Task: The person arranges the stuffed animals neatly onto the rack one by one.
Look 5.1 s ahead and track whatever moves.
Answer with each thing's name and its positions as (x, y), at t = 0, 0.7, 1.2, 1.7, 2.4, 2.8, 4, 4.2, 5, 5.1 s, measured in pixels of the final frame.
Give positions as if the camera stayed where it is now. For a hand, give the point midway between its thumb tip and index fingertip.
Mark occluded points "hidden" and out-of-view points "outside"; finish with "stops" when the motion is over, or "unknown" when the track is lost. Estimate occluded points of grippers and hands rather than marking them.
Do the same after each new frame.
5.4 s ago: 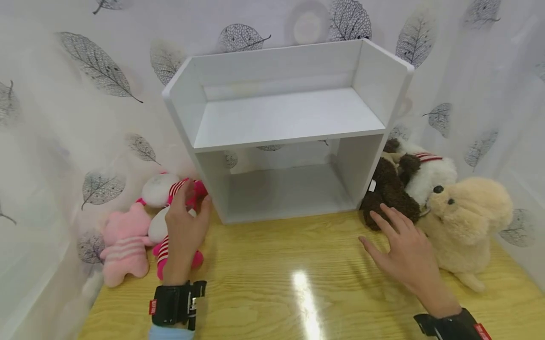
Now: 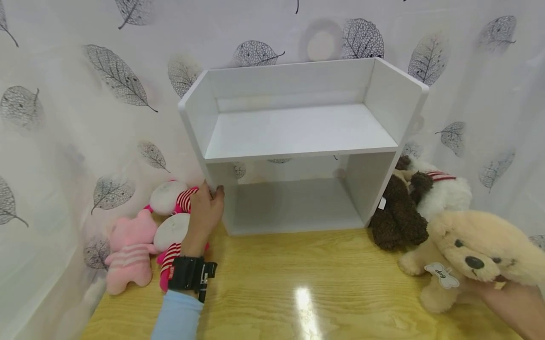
beige plush dog: (467, 255) (465, 251) (462, 252) (466, 250) (464, 244) (465, 242) (458, 242) (435, 240) (367, 229) (360, 225)
right hand: (470, 259) (452, 252) (456, 254) (480, 258) (448, 237) (448, 238) (444, 244) (421, 244) (359, 235) (353, 231)

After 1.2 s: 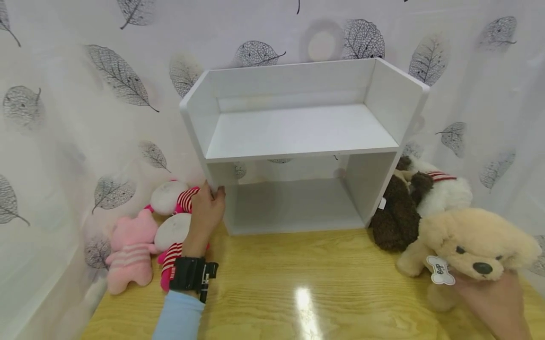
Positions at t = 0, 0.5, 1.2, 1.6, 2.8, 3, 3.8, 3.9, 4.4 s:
beige plush dog: (462, 252) (467, 250) (465, 244) (465, 242) (458, 242) (435, 239) (367, 229) (361, 225) (316, 205)
right hand: (456, 254) (481, 258) (449, 237) (448, 238) (445, 244) (421, 244) (359, 235) (353, 231) (312, 209)

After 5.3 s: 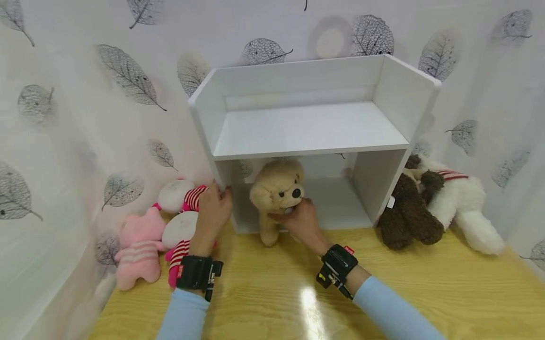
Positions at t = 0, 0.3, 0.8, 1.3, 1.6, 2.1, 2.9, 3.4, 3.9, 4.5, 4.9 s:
beige plush dog: (276, 195) (271, 192) (260, 187) (253, 183) (252, 184) (253, 184) stops
right hand: (276, 210) (272, 206) (260, 198) (254, 190) (252, 189) (255, 188) (296, 218) (348, 228) (402, 216) (422, 189) (417, 189)

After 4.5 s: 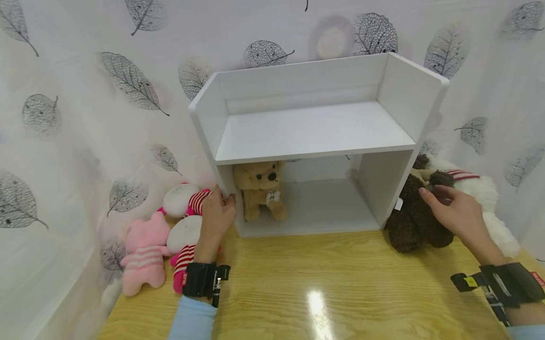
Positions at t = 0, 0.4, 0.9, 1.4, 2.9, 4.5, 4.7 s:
dark brown teddy bear: (417, 207) (416, 207) (421, 208) (433, 200) (476, 201) hidden (424, 235)
right hand: (430, 190) (425, 190) (431, 191) (451, 185) (516, 204) unknown

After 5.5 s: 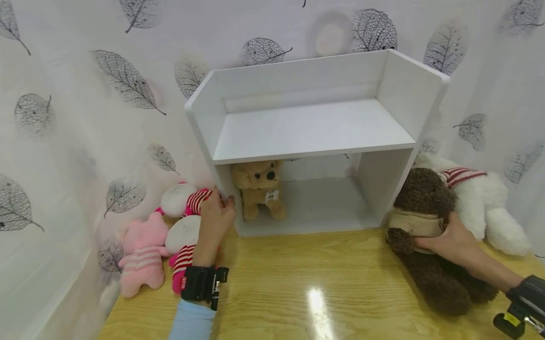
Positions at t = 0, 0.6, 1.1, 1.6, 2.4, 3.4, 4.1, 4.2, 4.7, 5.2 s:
dark brown teddy bear: (428, 237) (433, 239) hidden hidden (319, 196) (308, 184) stops

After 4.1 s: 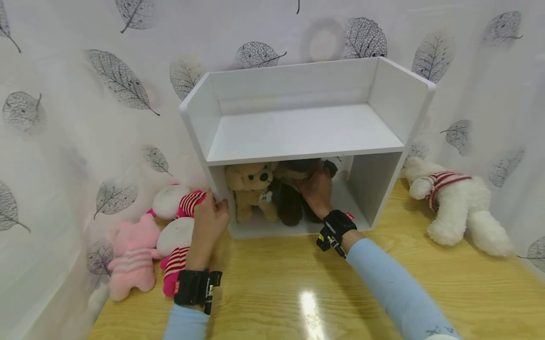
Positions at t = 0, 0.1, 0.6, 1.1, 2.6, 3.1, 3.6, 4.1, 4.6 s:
right hand: (301, 172) (300, 173) (300, 197) (292, 218) (308, 213) (414, 207) (461, 213) (458, 209) (453, 203)

